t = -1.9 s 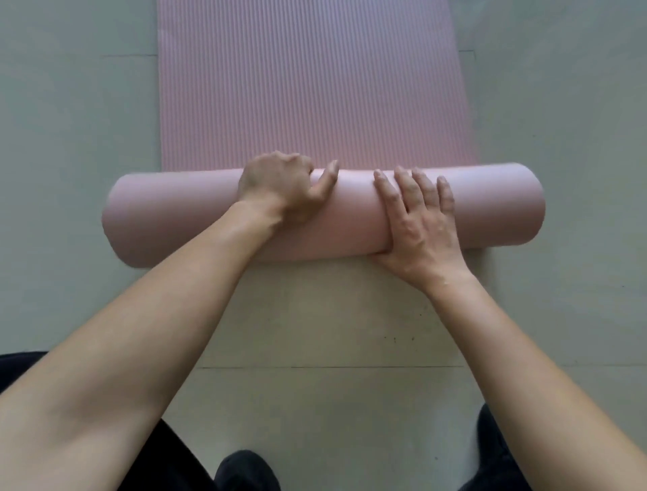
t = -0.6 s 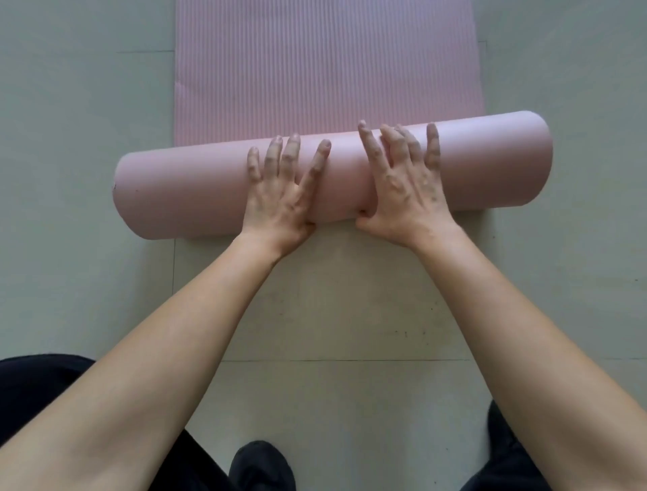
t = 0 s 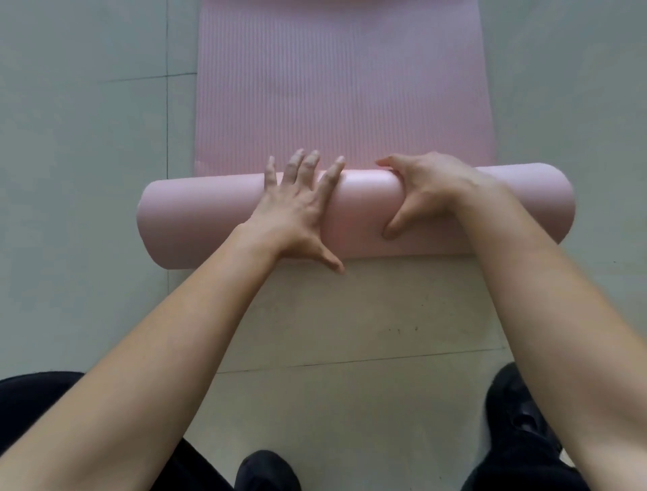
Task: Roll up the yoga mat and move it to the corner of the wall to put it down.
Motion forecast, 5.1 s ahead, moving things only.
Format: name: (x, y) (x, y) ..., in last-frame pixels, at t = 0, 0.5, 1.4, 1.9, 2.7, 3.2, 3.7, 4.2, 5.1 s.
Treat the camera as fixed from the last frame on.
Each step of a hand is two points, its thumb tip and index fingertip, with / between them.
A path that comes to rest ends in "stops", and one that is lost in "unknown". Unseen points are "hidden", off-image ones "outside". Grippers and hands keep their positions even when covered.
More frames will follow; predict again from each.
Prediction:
pink yoga mat: (354, 197) (347, 203) (350, 184) (352, 188) (343, 171) (343, 173) (344, 167) outside hidden
left hand: (339, 263)/(337, 160) (323, 236)/(328, 174) (331, 155)/(310, 159) (342, 130)/(308, 149) (334, 113)/(300, 136) (365, 152)/(341, 124) (360, 145)/(337, 120) unknown
right hand: (384, 234)/(378, 162) (374, 217)/(386, 159) (385, 137)/(402, 128) (381, 193)/(412, 151) (384, 171)/(412, 129) (416, 107)/(445, 87) (460, 154)/(447, 168) unknown

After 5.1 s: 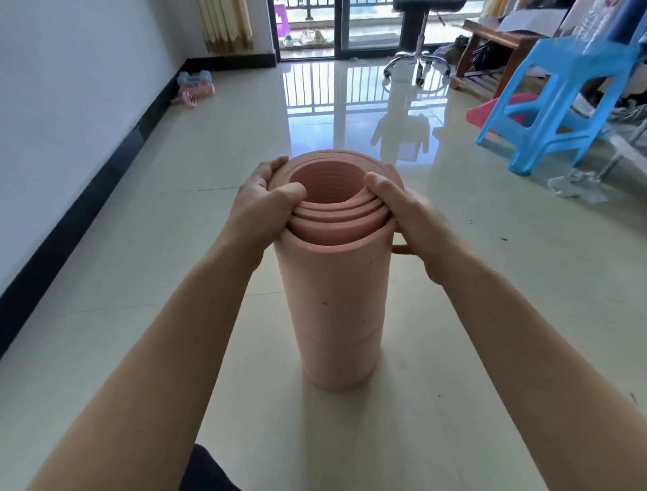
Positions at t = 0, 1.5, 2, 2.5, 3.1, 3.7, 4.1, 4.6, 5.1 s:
pink yoga mat: (336, 273) hidden outside outside outside outside outside outside outside

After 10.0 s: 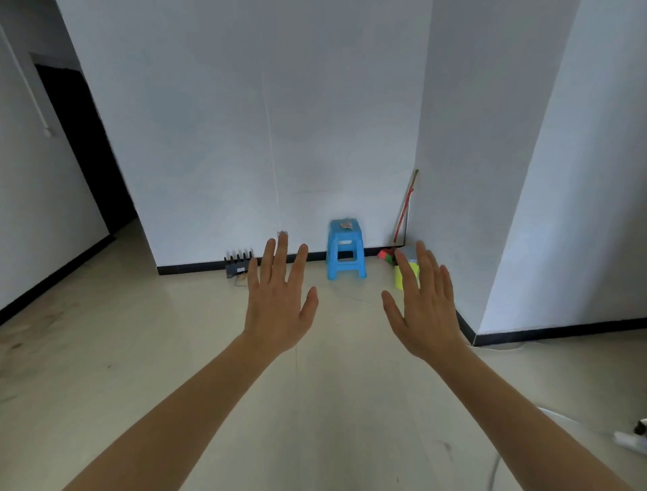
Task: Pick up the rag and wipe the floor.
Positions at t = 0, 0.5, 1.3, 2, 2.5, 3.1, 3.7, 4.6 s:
grayish-pink rag: (346, 225) (346, 225) (346, 225) (346, 225) (346, 225) (350, 221) (368, 178) (337, 178)
left hand: (312, 290)/(301, 251) (302, 195)/(295, 179) (329, 165)/(327, 155) (331, 172)/(331, 167) (334, 213)/(335, 211) (332, 227)/(335, 227) (353, 177)/(357, 174) (358, 171)/(364, 162)
right hand: (387, 294)/(401, 256) (336, 197)/(343, 178) (348, 167)/(354, 158) (349, 176)/(354, 170) (348, 213)/(351, 212) (349, 221)/(350, 224) (370, 179)/(370, 180) (335, 181)/(337, 182)

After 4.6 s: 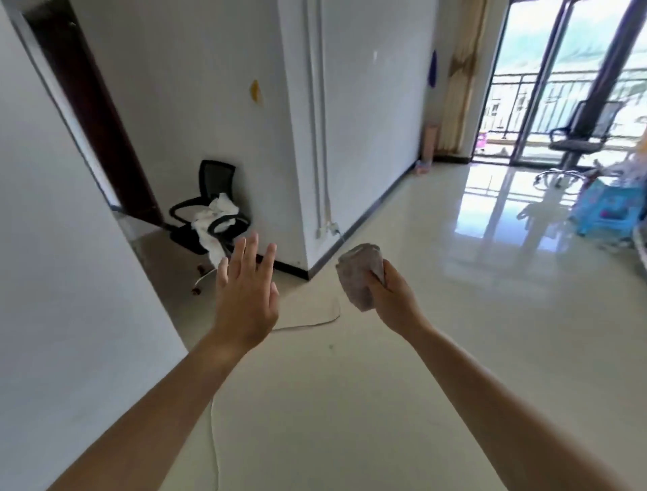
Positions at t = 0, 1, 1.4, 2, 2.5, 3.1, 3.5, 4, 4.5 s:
grayish-pink rag: (359, 274) (519, 171) (533, 158) (498, 135) (485, 128) (479, 179) (472, 221) (454, 259) (467, 273)
left hand: (268, 286)/(269, 248) (456, 176)/(462, 159) (483, 159)/(487, 147) (469, 137)/(468, 129) (466, 132)/(463, 125) (470, 185)/(462, 186) (469, 234)/(461, 235) (452, 270)/(444, 268) (447, 275)/(440, 274)
right hand: (369, 274)/(364, 276) (525, 172)/(521, 172) (539, 160)/(535, 159) (500, 134)/(498, 136) (487, 128)/(485, 130) (481, 177)/(480, 179) (472, 220)/(472, 223) (459, 258)/(451, 259) (473, 272)/(467, 274)

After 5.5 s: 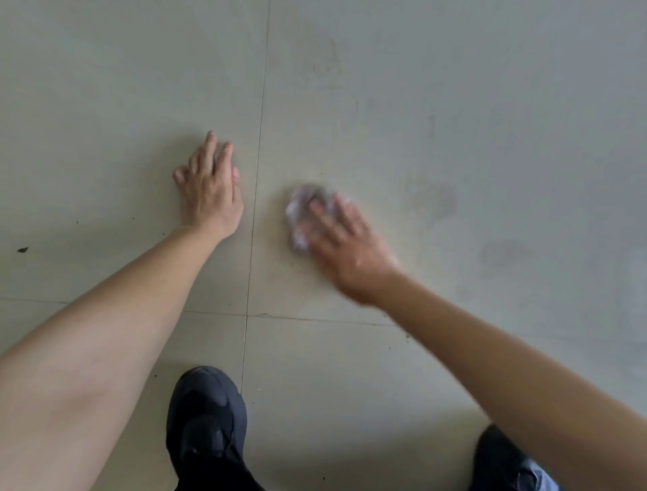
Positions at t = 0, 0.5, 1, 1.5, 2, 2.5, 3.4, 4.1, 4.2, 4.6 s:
grayish-pink rag: (311, 216) (397, 84) (349, 25) outside outside (504, 40) outside outside outside (639, 54)
left hand: (232, 172)/(227, 149) (231, 119)/(222, 89) (242, 79)/(232, 52) (244, 81)/(232, 54) (244, 81)/(232, 56) (246, 81)/(233, 53) (306, 74)/(299, 43) (309, 75)/(300, 49) stops
right hand: (319, 247)/(304, 216) (375, 102)/(387, 75) (343, 53)/(343, 27) (274, 15)/outside (344, 35)/(346, 16) (484, 66)/(495, 39) outside outside (385, 16)/outside (606, 68)/(625, 49)

